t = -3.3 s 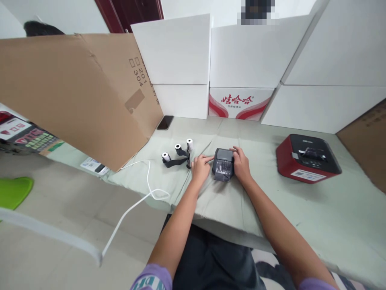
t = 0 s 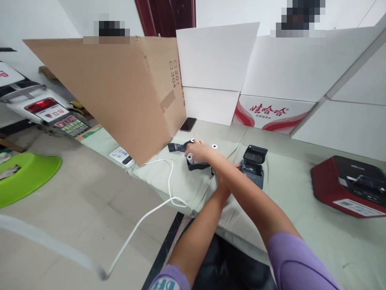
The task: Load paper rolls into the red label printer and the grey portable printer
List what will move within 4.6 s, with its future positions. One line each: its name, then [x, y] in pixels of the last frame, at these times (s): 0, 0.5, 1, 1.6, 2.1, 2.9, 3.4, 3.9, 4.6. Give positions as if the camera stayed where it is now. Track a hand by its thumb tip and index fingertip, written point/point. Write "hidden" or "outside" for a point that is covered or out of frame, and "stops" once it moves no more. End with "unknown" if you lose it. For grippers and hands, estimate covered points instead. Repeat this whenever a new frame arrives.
grey portable printer: [253, 168] [253, 168] [253, 168] [256, 176] [254, 176] [254, 177] [251, 176] [249, 176] [292, 160]
paper roll with black tail: [190, 159] [207, 152] [251, 159] [253, 162] [250, 166] hidden hidden hidden hidden
right hand: [194, 156]/[186, 158] [204, 158]/[208, 154] [254, 159]/[251, 154] [259, 161]/[253, 157] [252, 167]/[249, 166] [256, 169]/[254, 162] [254, 169]/[253, 158] [238, 185]/[257, 172] [277, 163]/[305, 162]

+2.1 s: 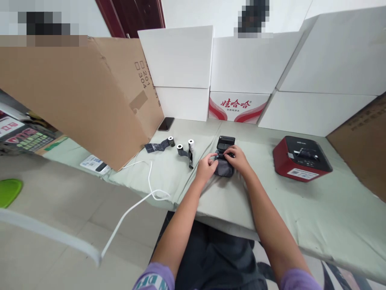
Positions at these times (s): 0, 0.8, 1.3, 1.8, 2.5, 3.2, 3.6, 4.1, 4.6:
grey portable printer: [224, 161] [224, 162] [224, 162] [222, 163] [257, 144] [261, 144] stops
left hand: [217, 161]/[218, 156] [213, 157]/[213, 155] [218, 156]/[217, 153] [213, 153]/[215, 154] [211, 154]/[214, 154] [212, 154]/[214, 155] [212, 155]/[215, 155] [232, 158]/[235, 158] [295, 147]/[290, 143]
right hand: [225, 155]/[223, 154] [228, 156]/[226, 150] [226, 156]/[225, 147] [215, 173]/[230, 159] [246, 149]/[267, 144] [252, 149]/[272, 143] [253, 151]/[273, 145] [286, 161]/[329, 152] unknown

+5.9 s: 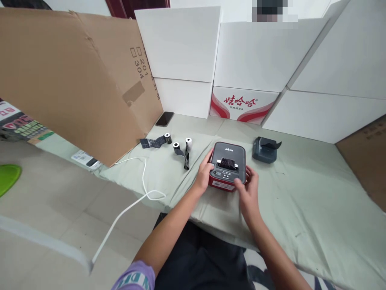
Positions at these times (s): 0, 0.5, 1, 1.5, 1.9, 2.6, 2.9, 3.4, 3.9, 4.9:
paper roll with black tail: [177, 147] [177, 147] [177, 147] [177, 147] [177, 147] [177, 147] [177, 147] [177, 147] [183, 150] [197, 136]
thin black paper roll: hidden hidden [228, 155] [228, 155] [229, 156] [225, 161] [170, 143] [164, 154] stops
left hand: [213, 166]/[215, 149] [213, 166]/[212, 148] [212, 166]/[216, 151] [215, 161]/[222, 158] [224, 156]/[220, 165] [224, 163]/[231, 157] [174, 148]/[171, 138] [164, 152]/[162, 143] [183, 149]/[181, 143] [195, 142]/[187, 142]
right hand: [235, 177]/[247, 166] [249, 153]/[244, 145] [242, 153]/[243, 144] stops

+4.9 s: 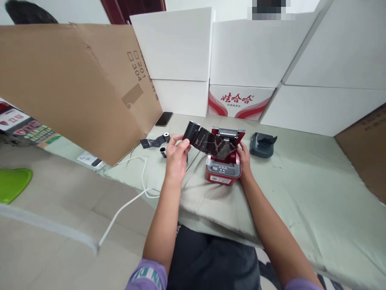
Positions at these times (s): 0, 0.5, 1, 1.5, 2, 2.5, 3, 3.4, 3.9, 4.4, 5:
paper roll with black tail: [191, 132] [192, 140] [204, 147] [218, 147] [214, 151] [221, 152] [224, 154] [224, 155] [225, 157] [225, 158] hidden
left hand: [189, 139]/[182, 139] [197, 149]/[197, 140] [208, 155]/[202, 144] [211, 154]/[213, 158] [209, 158]/[211, 151] [213, 153]/[218, 149] [216, 151]/[220, 149] [215, 153]/[220, 151] [223, 157]/[226, 157] [215, 173]/[222, 173] [211, 154]/[211, 145]
right hand: [238, 146]/[236, 140] [238, 146]/[236, 140] [238, 146]/[236, 140] [238, 146]/[236, 140] [238, 147]/[236, 140] [238, 147]/[237, 140] [238, 147]/[237, 140] [237, 147]/[237, 140] [237, 147]/[237, 139] [244, 148]/[238, 145] [237, 160]/[239, 144]

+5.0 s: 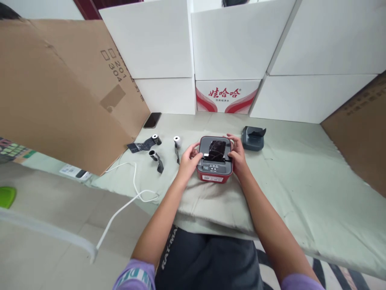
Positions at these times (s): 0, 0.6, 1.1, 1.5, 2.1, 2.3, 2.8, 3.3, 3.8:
grey portable printer: [253, 139] [253, 139] [253, 139] [253, 139] [253, 139] [253, 139] [246, 138] [222, 155] [222, 157]
red label printer: [215, 160] [214, 160] [222, 163] [300, 154] [288, 144] stops
left hand: [201, 153]/[200, 143] [201, 154]/[200, 143] [217, 178]/[208, 153] [297, 173]/[283, 137] [280, 159]/[272, 140] [244, 160]/[244, 161] [216, 143]/[218, 146] [214, 140]/[219, 143] [213, 149]/[216, 144]
right hand: [228, 156]/[228, 140] [226, 154]/[228, 138] [236, 169]/[238, 154] [327, 156]/[317, 148] unknown

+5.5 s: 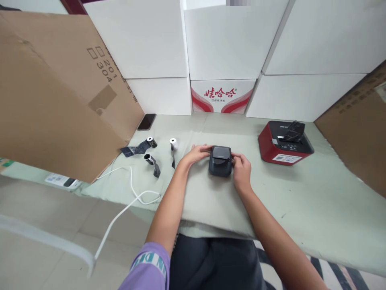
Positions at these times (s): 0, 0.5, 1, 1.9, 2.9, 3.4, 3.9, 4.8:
paper roll with black tail: hidden [221, 152] [221, 152] [220, 151] [182, 122] [149, 133] [155, 148] [161, 153]
right hand: [235, 157]/[229, 154] [231, 151]/[226, 146] [228, 142]/[224, 146] [224, 152]/[222, 149] [182, 125]/[180, 109] [152, 141]/[143, 126] [162, 153]/[152, 149] [167, 154]/[157, 154]

